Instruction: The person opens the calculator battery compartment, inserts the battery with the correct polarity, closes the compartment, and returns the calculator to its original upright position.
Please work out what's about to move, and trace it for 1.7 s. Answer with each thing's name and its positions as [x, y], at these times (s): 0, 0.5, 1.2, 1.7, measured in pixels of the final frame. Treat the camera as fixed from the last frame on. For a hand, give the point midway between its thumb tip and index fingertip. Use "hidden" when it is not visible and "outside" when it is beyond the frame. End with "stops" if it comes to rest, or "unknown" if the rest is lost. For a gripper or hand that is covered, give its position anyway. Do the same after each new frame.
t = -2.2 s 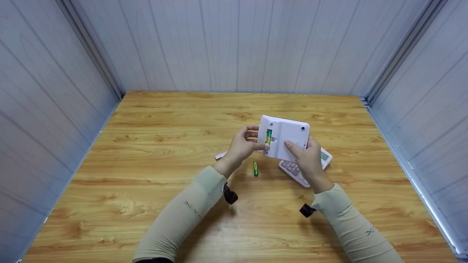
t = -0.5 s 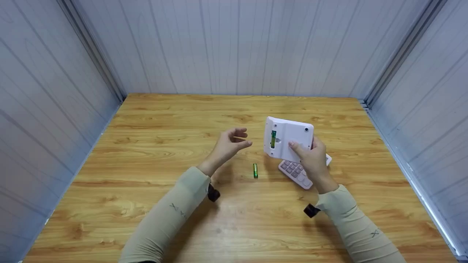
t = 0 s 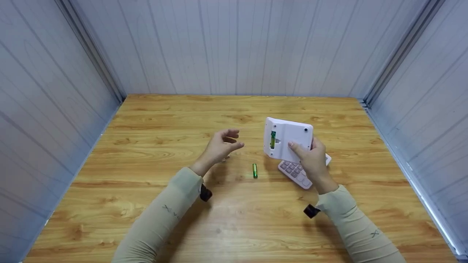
left hand: [240, 136] [232, 139] [224, 146] [224, 150]

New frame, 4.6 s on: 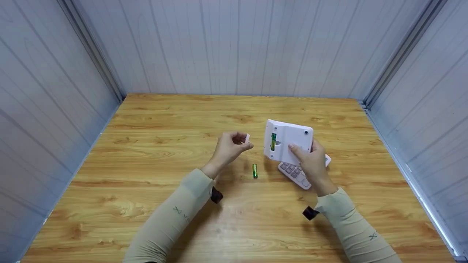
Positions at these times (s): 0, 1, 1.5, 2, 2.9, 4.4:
small white battery cover: [247, 140] [259, 138] [265, 139] stops
left hand: [248, 140] [260, 140] [266, 140] [270, 141] [272, 141] [261, 134]

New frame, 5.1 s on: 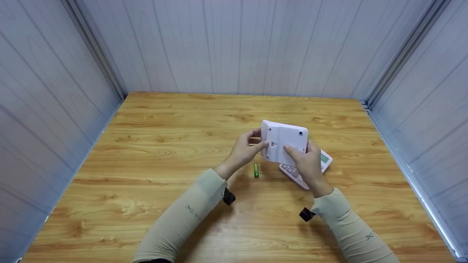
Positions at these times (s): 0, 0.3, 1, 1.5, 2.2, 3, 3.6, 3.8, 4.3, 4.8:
pink and white calculator: [284, 142] [285, 142] [280, 140] [274, 139] [275, 143] [266, 143] [260, 145] [259, 146] stops
left hand: [265, 135] [261, 133] [257, 129] [257, 129] [257, 131] [248, 132] [242, 133] stops
right hand: [286, 140] [286, 141] [280, 143] [276, 145] [271, 148] [264, 155] [275, 137] [277, 136] [272, 141] [270, 143]

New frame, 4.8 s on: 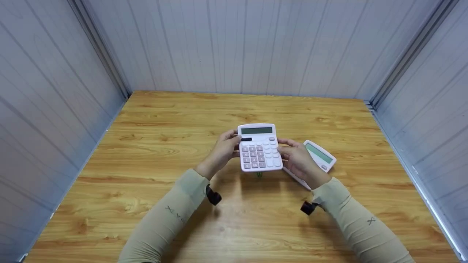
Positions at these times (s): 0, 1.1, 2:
pink and white calculator: [260, 148] [245, 140] [228, 136]
left hand: [242, 133] [224, 130] [208, 126]
right hand: [273, 143] [260, 137] [243, 135]

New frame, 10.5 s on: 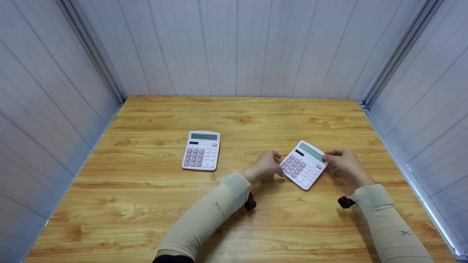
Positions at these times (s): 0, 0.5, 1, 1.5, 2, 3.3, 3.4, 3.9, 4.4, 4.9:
pink and white calculator: [304, 165] [304, 165] [304, 161] [303, 154] [300, 149] [288, 148] [288, 148] [290, 147] [291, 147] [290, 151]
left hand: [281, 166] [282, 168] [281, 163] [281, 154] [277, 145] [265, 141] [265, 141] [264, 139] [268, 145] [274, 153]
right hand: [321, 154] [319, 156] [320, 153] [320, 147] [318, 145] [307, 144] [307, 143] [310, 141] [310, 141] [305, 146]

